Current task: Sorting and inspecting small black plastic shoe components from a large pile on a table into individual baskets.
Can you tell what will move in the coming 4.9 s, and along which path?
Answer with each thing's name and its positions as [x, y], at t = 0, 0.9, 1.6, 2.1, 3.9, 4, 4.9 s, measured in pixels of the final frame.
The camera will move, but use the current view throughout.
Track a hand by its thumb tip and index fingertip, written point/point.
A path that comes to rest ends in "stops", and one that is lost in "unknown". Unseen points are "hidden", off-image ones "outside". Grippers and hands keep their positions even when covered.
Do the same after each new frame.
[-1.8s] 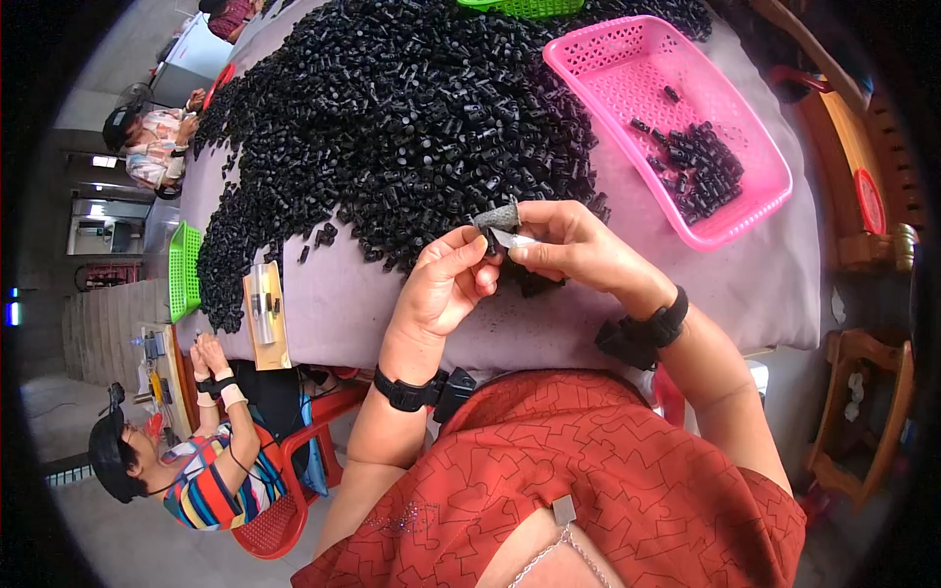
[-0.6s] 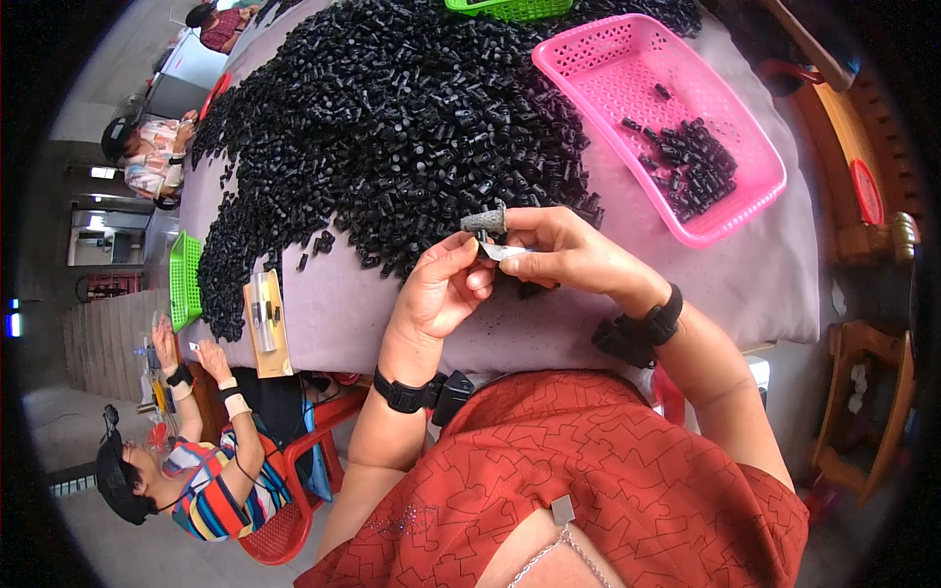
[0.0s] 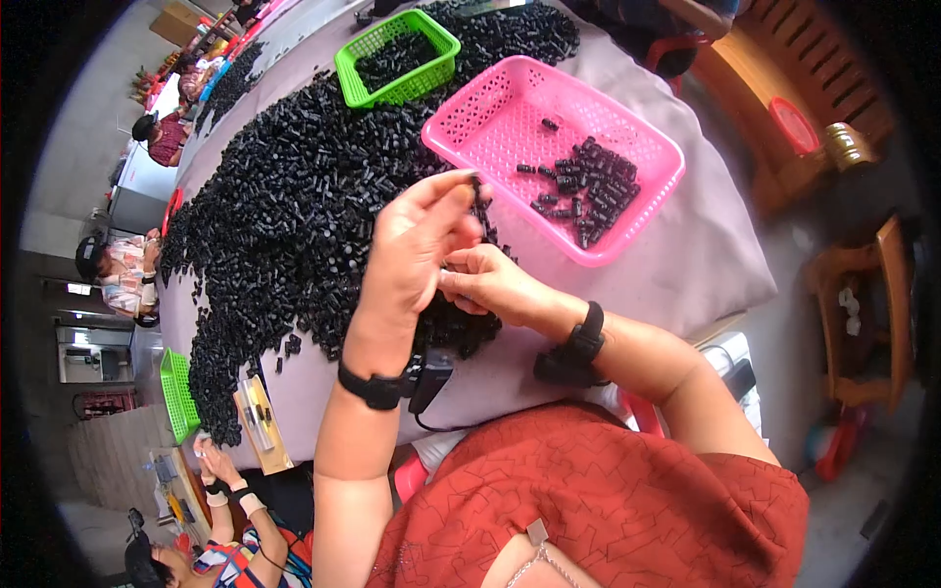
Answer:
small trimming knife: [451, 311] [475, 294] [432, 308] [433, 319] [436, 310] [435, 313] [434, 302]
small black plastic component: hidden [373, 308] [415, 300] [414, 310] stops
left hand: [458, 190]/[471, 177] [379, 313]/[368, 303] [399, 303]/[406, 290] [399, 311]/[408, 299] [405, 310]/[412, 306] stops
right hand: [435, 275]/[437, 286] [442, 271]/[432, 274] [427, 316]/[402, 281] [428, 329]/[401, 294] [432, 319]/[406, 296] [432, 321]/[405, 298] [432, 312]/[408, 299]

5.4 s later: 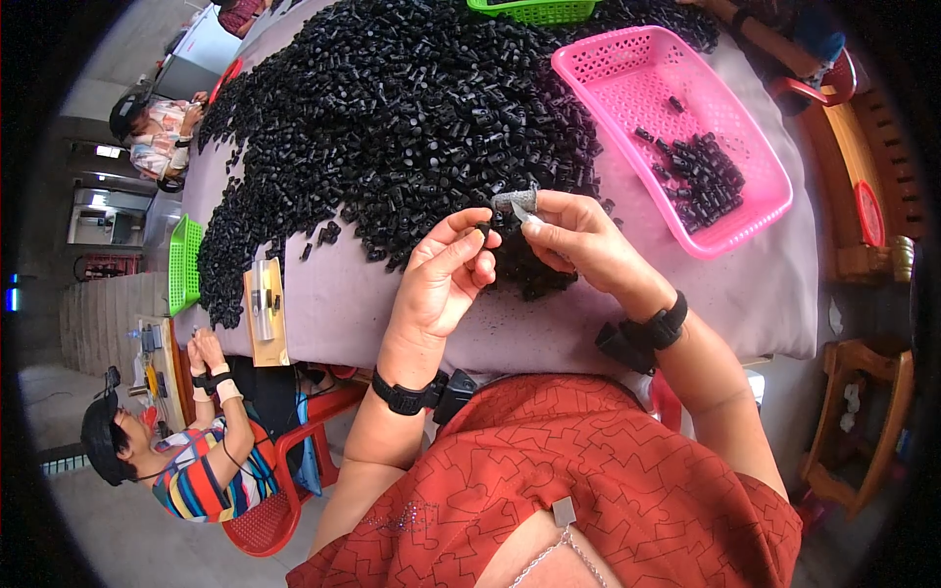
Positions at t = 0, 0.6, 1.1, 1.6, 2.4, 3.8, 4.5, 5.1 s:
small trimming knife: [529, 220] [531, 225] [533, 225] [532, 221] [521, 249] hidden [567, 207] [560, 213]
small black plastic component: [485, 229] [499, 234] [512, 245] [503, 242] [490, 238] hidden hidden hidden
left hand: [470, 235]/[482, 214] [481, 239]/[492, 216] [517, 255]/[517, 228] [489, 235]/[502, 218] [475, 229]/[489, 201] [534, 178]/[541, 157] outside outside
right hand: [523, 220]/[507, 220] [522, 230]/[506, 224] [521, 238]/[512, 225] [521, 229]/[514, 221] [515, 257]/[495, 245] [532, 200]/[526, 208] [549, 194]/[534, 183] [541, 198]/[527, 188]

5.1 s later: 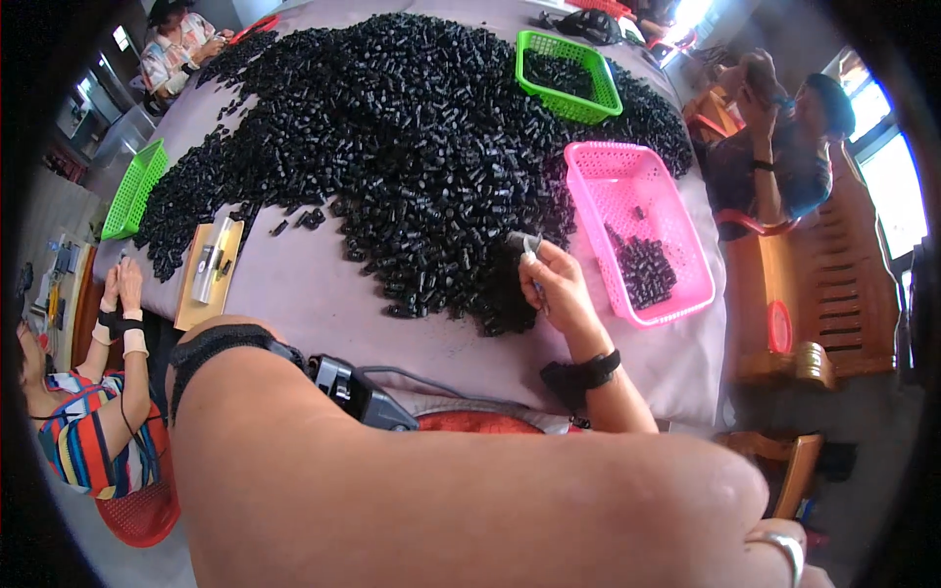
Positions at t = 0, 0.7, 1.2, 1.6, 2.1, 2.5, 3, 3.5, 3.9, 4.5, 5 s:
small trimming knife: [534, 272] [537, 274] [543, 276] [538, 275] [533, 266] [540, 272] [537, 274] [540, 278] [529, 272] [521, 275] [509, 290]
left hand: outside outside [726, 581]/[732, 550] outside outside [572, 577]/[594, 556] [486, 404]/[539, 389] [433, 260]/[461, 241] [451, 261]/[444, 269] [463, 259]/[462, 254] [449, 262]/[462, 250]
right hand: [524, 256]/[512, 245] [527, 259]/[515, 244] [530, 256]/[518, 243] [530, 261]/[517, 246] [527, 258]/[514, 246] [528, 258]/[515, 247] [530, 258]/[518, 247] [533, 263]/[519, 246] [523, 268]/[508, 253] [515, 281]/[507, 280] [506, 295]/[490, 268]

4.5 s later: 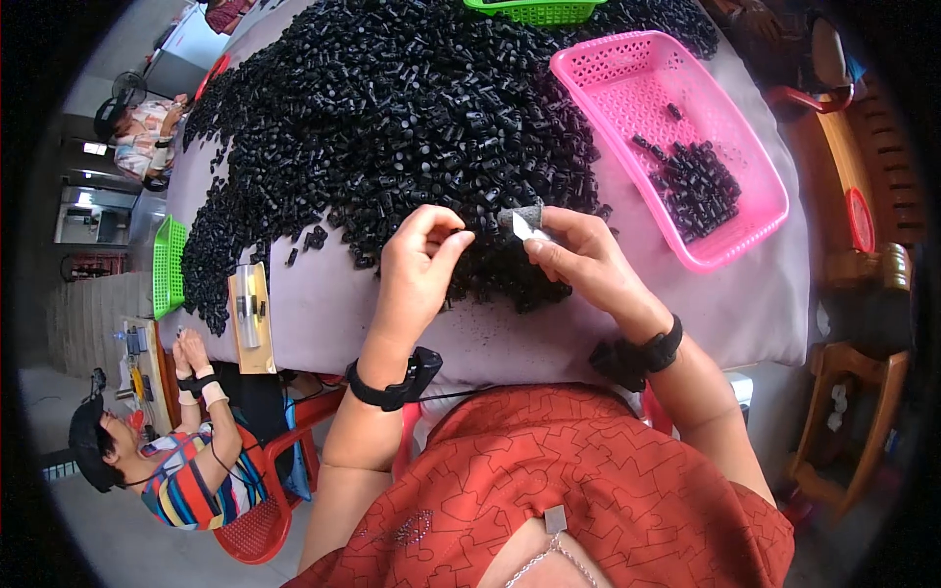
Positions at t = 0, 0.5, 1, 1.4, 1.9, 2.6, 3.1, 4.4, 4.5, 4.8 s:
small trimming knife: [534, 235] [518, 262] [510, 277] [509, 279] [511, 275] [517, 259] [520, 254] [512, 259] [514, 255] [524, 235]
small black plastic component: hidden [461, 252] [488, 260] [487, 265] [485, 272] [457, 260] [458, 260] [456, 251] [446, 247] [574, 138]
left hand: [464, 233]/[461, 228] [444, 246]/[459, 224] [471, 252]/[482, 228] [469, 257]/[478, 231] [468, 264]/[481, 236] [447, 258]/[459, 232] [441, 256]/[455, 235] [442, 244]/[450, 221] [434, 238]/[442, 216] [552, 146]/[559, 114]
right hand: [526, 246]/[520, 244] [512, 272]/[493, 239] [507, 287]/[482, 246] [506, 290]/[481, 254] [505, 287]/[488, 278] [509, 270]/[488, 257] [512, 262]/[492, 247] [509, 267]/[484, 252] [511, 261]/[488, 250] [520, 239]/[520, 251]

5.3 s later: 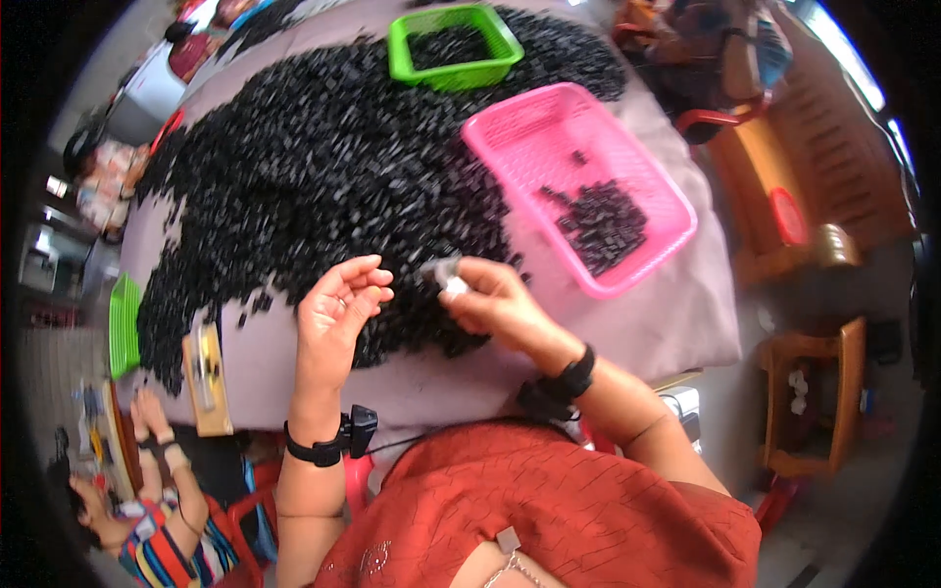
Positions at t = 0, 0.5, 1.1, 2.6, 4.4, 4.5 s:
small trimming knife: [454, 285] [475, 293] [461, 290] [437, 317] [435, 333] [435, 334]
small black plastic component: hidden hidden hidden [406, 309] [414, 327] [414, 327]
left hand: [375, 288]/[377, 258] [378, 369]/[365, 351] [359, 340]/[355, 329] [399, 316]/[407, 307] [401, 326]/[407, 322] unknown
right hand: [445, 293]/[433, 284] [461, 276]/[441, 256] [451, 287]/[433, 271] [433, 328]/[411, 297] [432, 341]/[410, 324] [433, 342]/[410, 324]

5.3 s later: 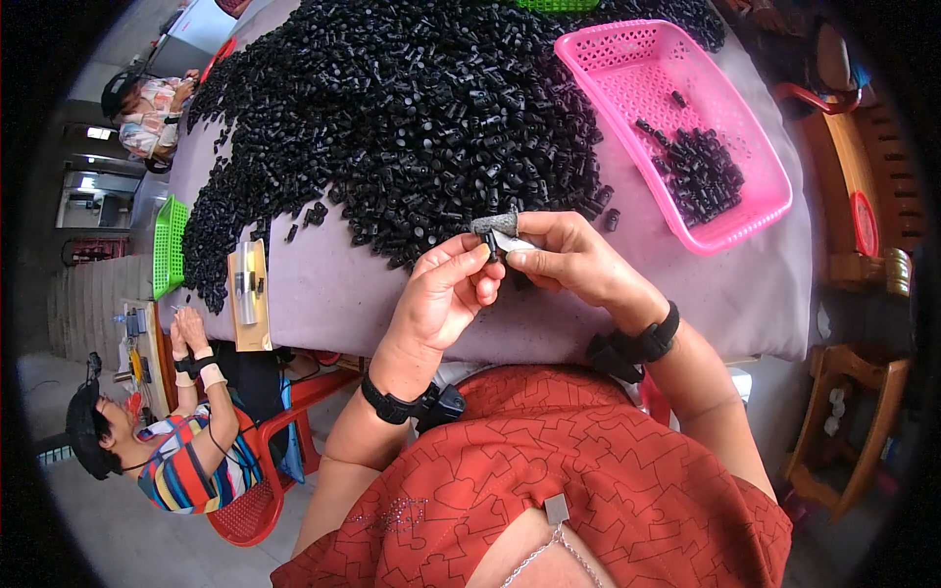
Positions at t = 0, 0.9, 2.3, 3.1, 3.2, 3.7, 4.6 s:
small trimming knife: [515, 245] [508, 261] [510, 263] [510, 257] [510, 249] [562, 229] [544, 211]
small black plastic component: [493, 248] [485, 249] [486, 254] [486, 255] [491, 255] [625, 138] hidden
left hand: [477, 247]/[489, 242] [475, 247]/[483, 245] [470, 245]/[482, 247] [471, 248]/[479, 251] [475, 250]/[481, 252] [603, 144]/[617, 135] [462, 300]/[456, 286]
right hand: [508, 255]/[486, 244] [506, 268]/[477, 238] [507, 274]/[486, 258] [503, 271]/[480, 250] [505, 259]/[481, 248] [545, 192]/[536, 198] [531, 210]/[512, 193]

